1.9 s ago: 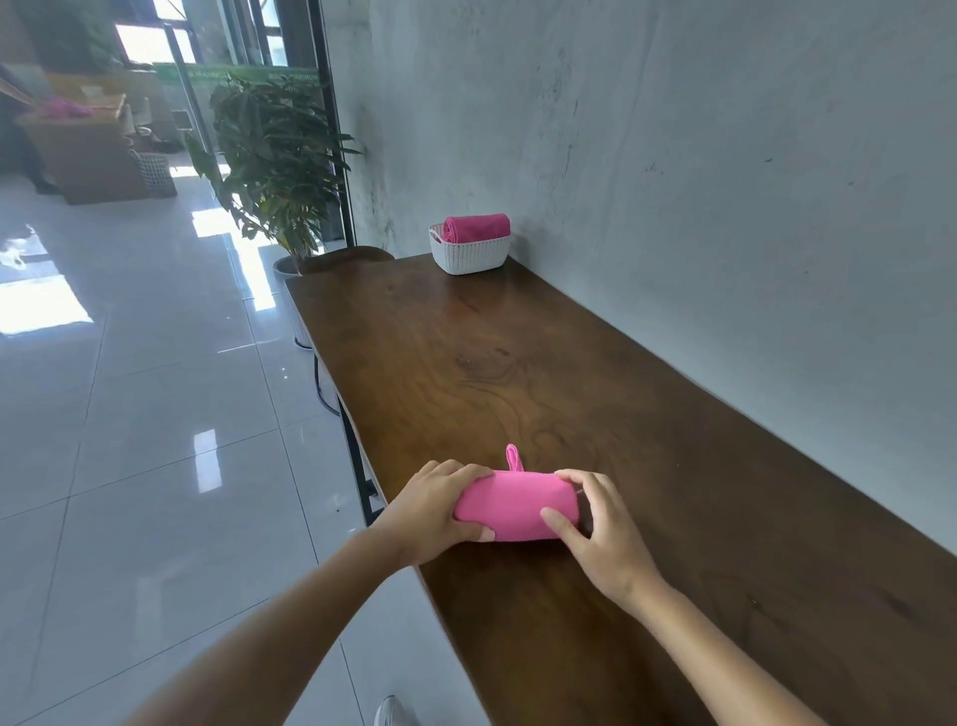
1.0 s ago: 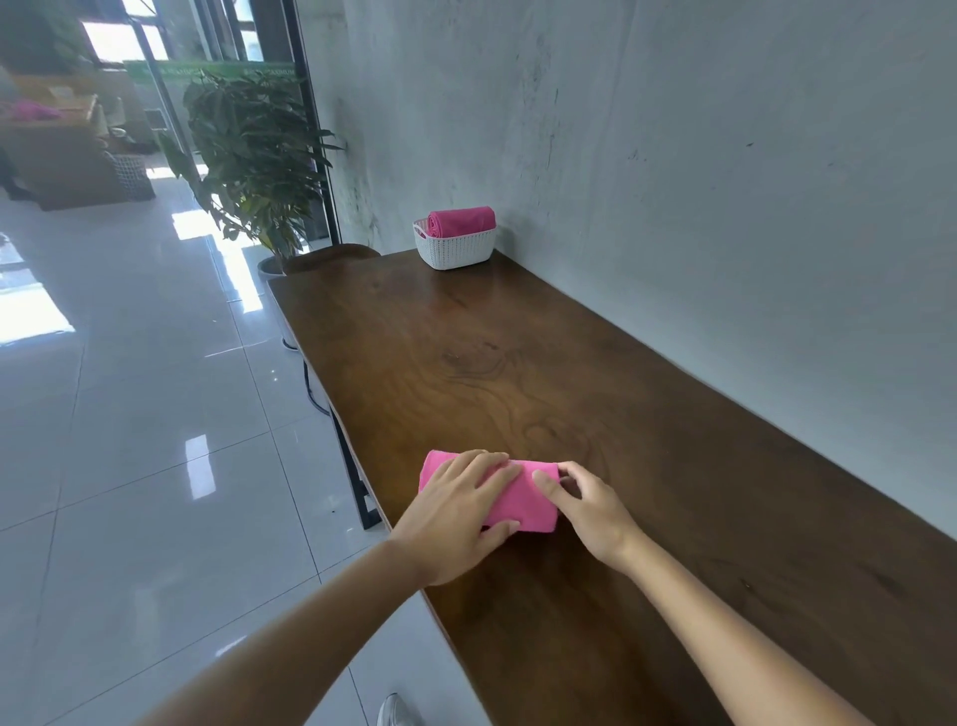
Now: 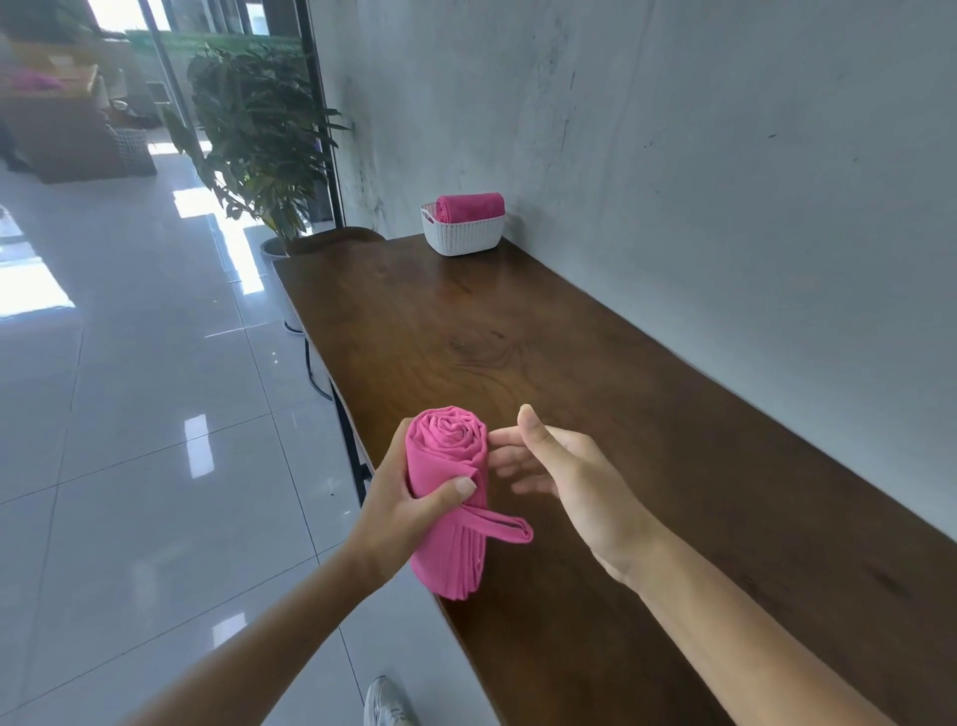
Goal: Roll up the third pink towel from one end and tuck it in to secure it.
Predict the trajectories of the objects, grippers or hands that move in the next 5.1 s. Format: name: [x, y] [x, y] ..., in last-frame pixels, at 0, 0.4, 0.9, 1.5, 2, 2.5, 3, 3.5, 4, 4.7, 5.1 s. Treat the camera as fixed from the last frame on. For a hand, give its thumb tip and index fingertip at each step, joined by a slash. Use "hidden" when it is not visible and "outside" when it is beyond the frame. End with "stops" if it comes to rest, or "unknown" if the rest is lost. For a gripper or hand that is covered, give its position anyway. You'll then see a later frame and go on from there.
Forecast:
pink towel: [447, 501] [389, 521] [374, 538] [385, 546] [342, 470] [328, 364] [336, 340] [295, 311] [240, 274] [342, 255] [384, 225]
left hand: [482, 478]/[454, 423] [413, 472]/[387, 438] [401, 486]/[366, 459] [394, 487]/[361, 461] [351, 433]/[325, 397] [345, 336]/[344, 305] [354, 323]/[355, 287] [277, 320]/[292, 287] [207, 277]/[231, 253] [321, 246]/[342, 230] [366, 223]/[367, 208]
right hand: [526, 410]/[484, 433] [447, 503]/[431, 511] [453, 497]/[437, 509] [465, 470]/[450, 443] [353, 414]/[370, 388] [314, 327]/[355, 279] [331, 299]/[355, 270] [275, 262]/[297, 234] [204, 227]/[227, 207] [338, 233]/[343, 212] [419, 259]/[435, 251]

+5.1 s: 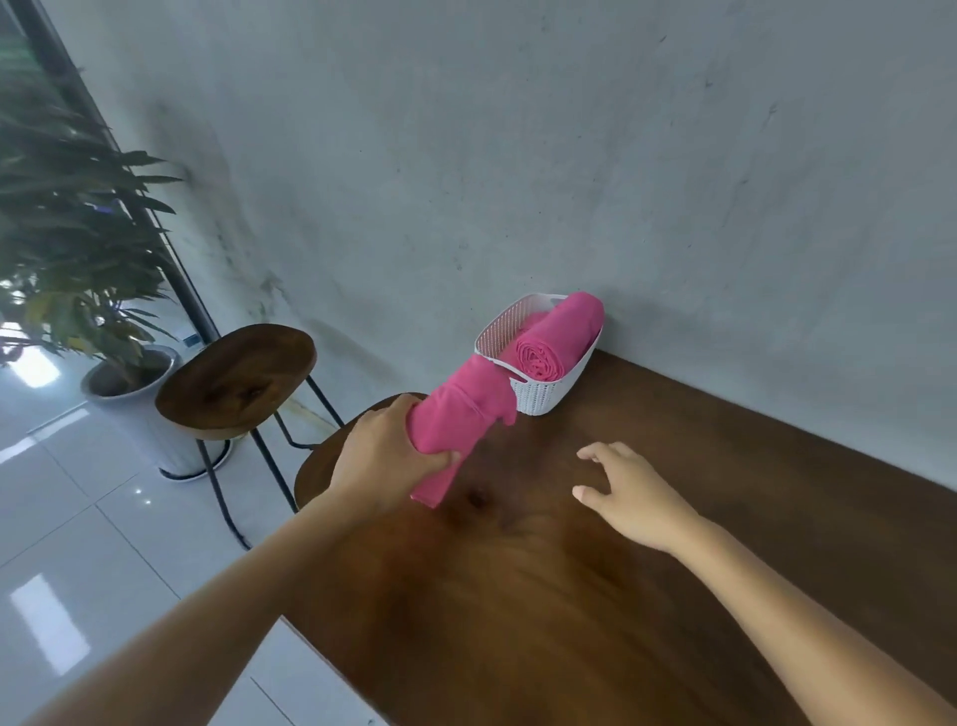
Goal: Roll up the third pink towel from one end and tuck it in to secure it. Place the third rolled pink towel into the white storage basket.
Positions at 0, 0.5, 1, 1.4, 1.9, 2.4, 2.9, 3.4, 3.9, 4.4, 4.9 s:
pink towel: [456, 419] [502, 280] [525, 307] [514, 298] [503, 308] [503, 308] hidden hidden hidden hidden hidden
left hand: [462, 457]/[431, 411] [499, 303]/[473, 282] [529, 315]/[500, 295] [510, 298]/[506, 285] [521, 489]/[531, 481] [625, 689]/[636, 676] outside outside outside outside outside
right hand: [574, 483]/[577, 448] [571, 498]/[599, 458] [571, 499]/[601, 459] [570, 498]/[597, 459] [594, 549]/[610, 529] outside outside unknown

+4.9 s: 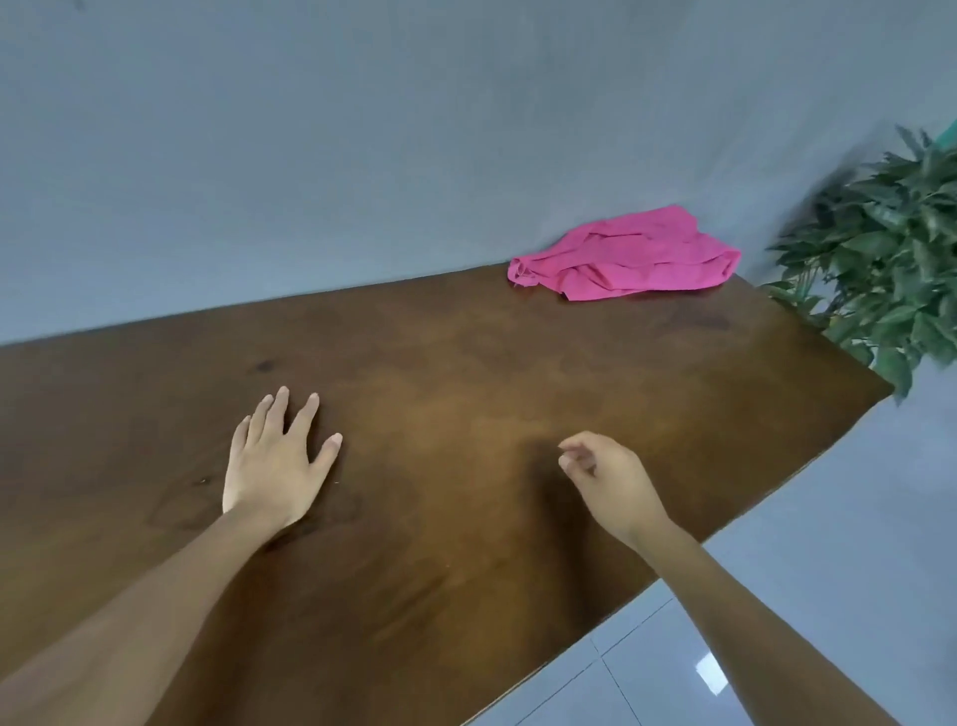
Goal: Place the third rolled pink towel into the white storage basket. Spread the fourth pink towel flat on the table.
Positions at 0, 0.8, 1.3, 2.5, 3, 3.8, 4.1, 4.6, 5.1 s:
pink towel: [631, 256] [631, 256] [627, 256] [532, 361] [568, 360] [601, 372] [552, 378] [496, 437] [459, 461]
left hand: [332, 432]/[309, 394] [333, 430]/[308, 394] [331, 430]/[306, 398] [383, 429]/[378, 421] [472, 398]/[458, 384] [422, 454]/[415, 454] [354, 465]/[351, 468] [239, 562]/[240, 566] [147, 636]/[180, 619]
right hand: [565, 459]/[561, 450] [494, 296]/[513, 272] [479, 342]/[505, 317] [445, 537]/[463, 493] [565, 514]/[562, 483] [518, 393]/[503, 352] [521, 402]/[512, 394] [435, 520]/[443, 516] [422, 396]/[411, 387]

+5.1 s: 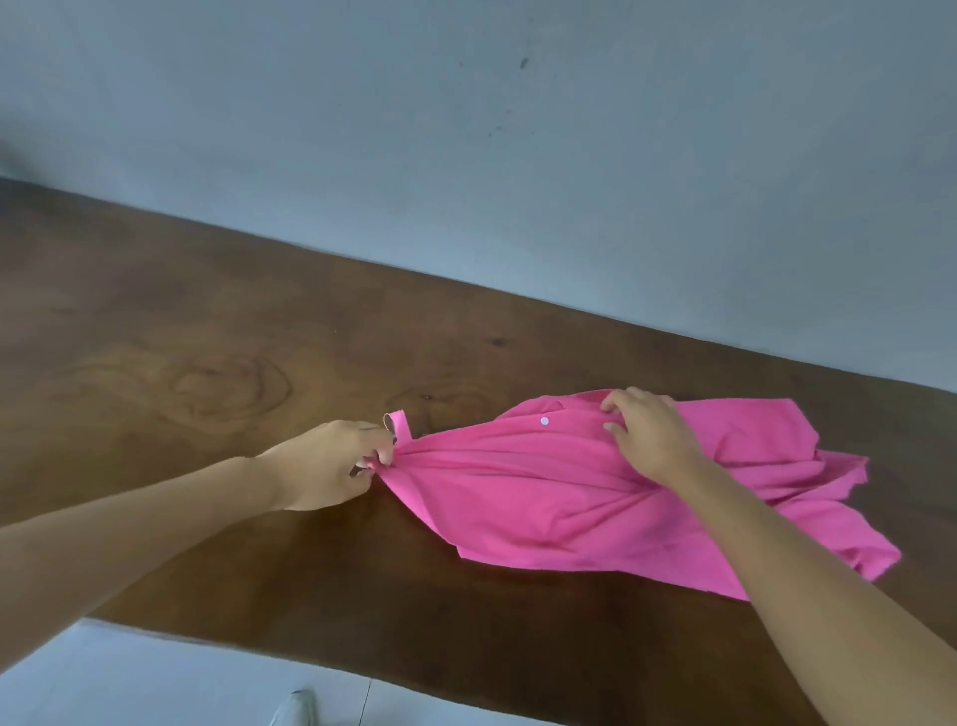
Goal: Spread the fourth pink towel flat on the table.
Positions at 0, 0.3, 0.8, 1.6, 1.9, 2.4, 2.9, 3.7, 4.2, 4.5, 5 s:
pink towel: [628, 486] [647, 491] [657, 509] [483, 501] [340, 499] [268, 523] outside hidden hidden outside outside
left hand: [358, 470]/[378, 472] [419, 429]/[426, 425] [573, 427]/[567, 429] [404, 406]/[372, 419] [279, 378]/[251, 392] [225, 408]/[195, 416] [116, 566]/[60, 591] outside outside outside outside
right hand: [610, 424]/[604, 412] [615, 422]/[626, 420] [661, 443]/[680, 456] [637, 469]/[655, 487] [549, 511]/[567, 529] [492, 615]/[497, 616] outside outside outside outside outside

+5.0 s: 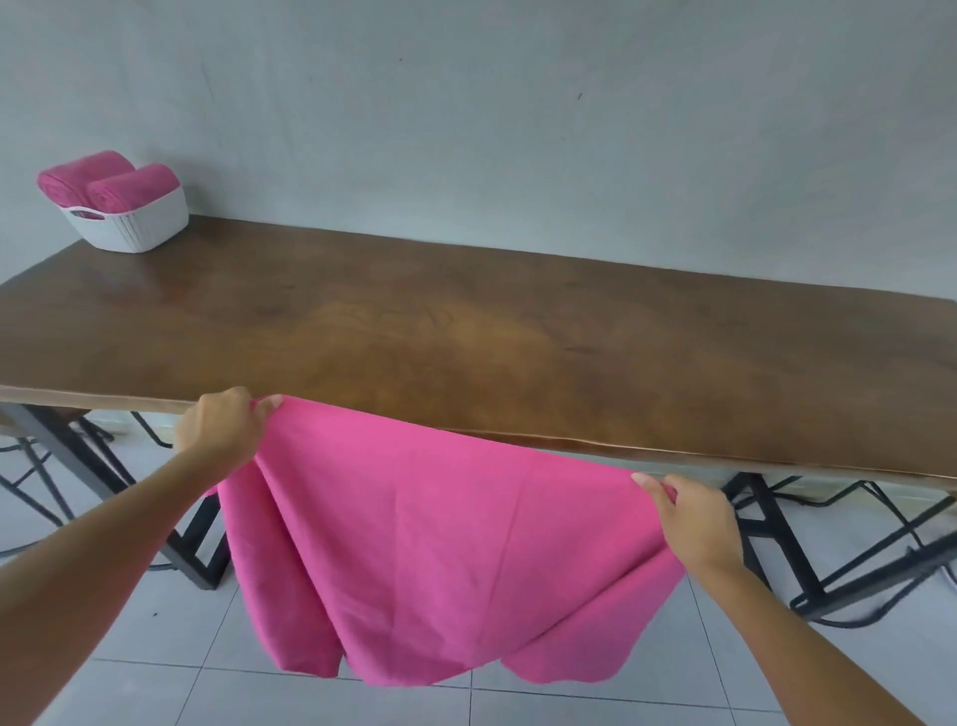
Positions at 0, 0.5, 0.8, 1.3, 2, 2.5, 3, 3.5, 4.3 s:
pink towel: [449, 539] [431, 472] [433, 445] [468, 404] [487, 348] [476, 318] [475, 310] [478, 322] [479, 327]
left hand: [275, 394]/[246, 424] [279, 369]/[248, 386] [296, 362]/[270, 375] [337, 326]/[309, 337] [379, 269]/[362, 276] [387, 241]/[368, 245] [388, 233]/[354, 226] [377, 239]/[353, 235] [363, 325]/[344, 319]
right hand: [641, 476]/[673, 514] [634, 405]/[653, 441] [621, 394]/[648, 416] [614, 349]/[638, 366] [604, 291]/[625, 306] [588, 263]/[609, 277] [580, 251]/[599, 263] [590, 245]/[601, 255] [499, 297]/[499, 298]

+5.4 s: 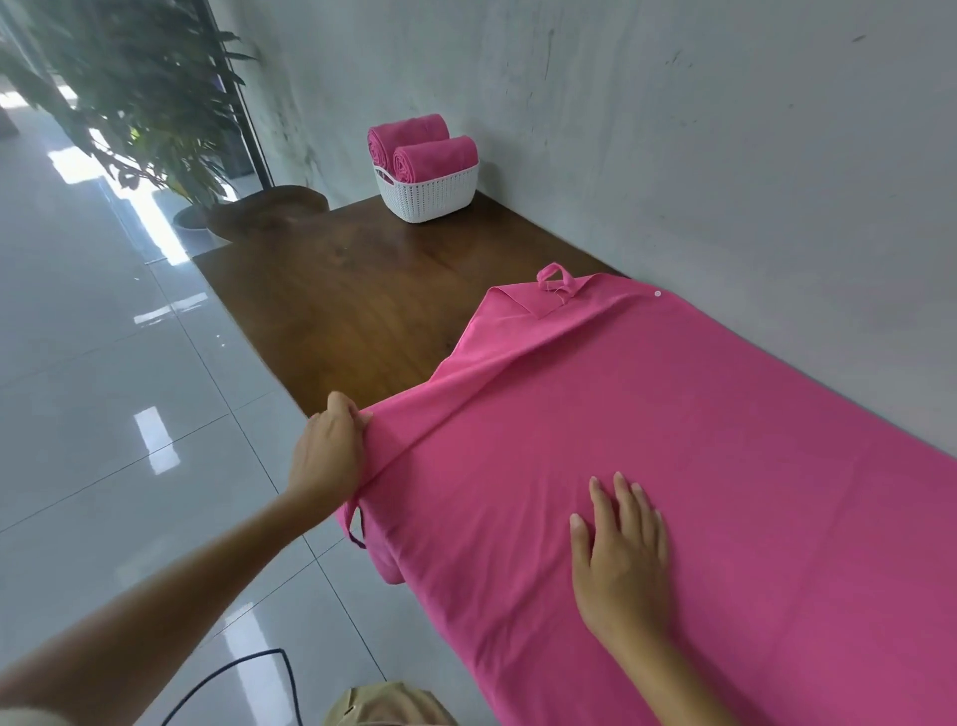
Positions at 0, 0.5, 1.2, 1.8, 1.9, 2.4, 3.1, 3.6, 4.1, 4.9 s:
pink towel: [658, 501] [612, 499] [626, 504] [626, 504] [626, 504] [626, 504] [608, 490] [602, 500] [608, 526] [606, 535]
left hand: [362, 410]/[352, 427] [327, 323]/[311, 330] [288, 396]/[313, 381] [321, 362]/[334, 365] [349, 350]/[361, 352] [477, 314]/[488, 300] [489, 291]/[509, 295] [496, 245]/[511, 240] [518, 267]/[530, 259] [545, 270]/[560, 252]
right hand: [580, 522]/[595, 494] [574, 519]/[598, 485] [430, 489]/[465, 463] [440, 474]/[470, 459] [449, 458]/[478, 446] [517, 376]/[532, 363] [541, 284]/[535, 281] [522, 283]/[560, 269] [538, 343]/[575, 336] [550, 364]/[594, 362]

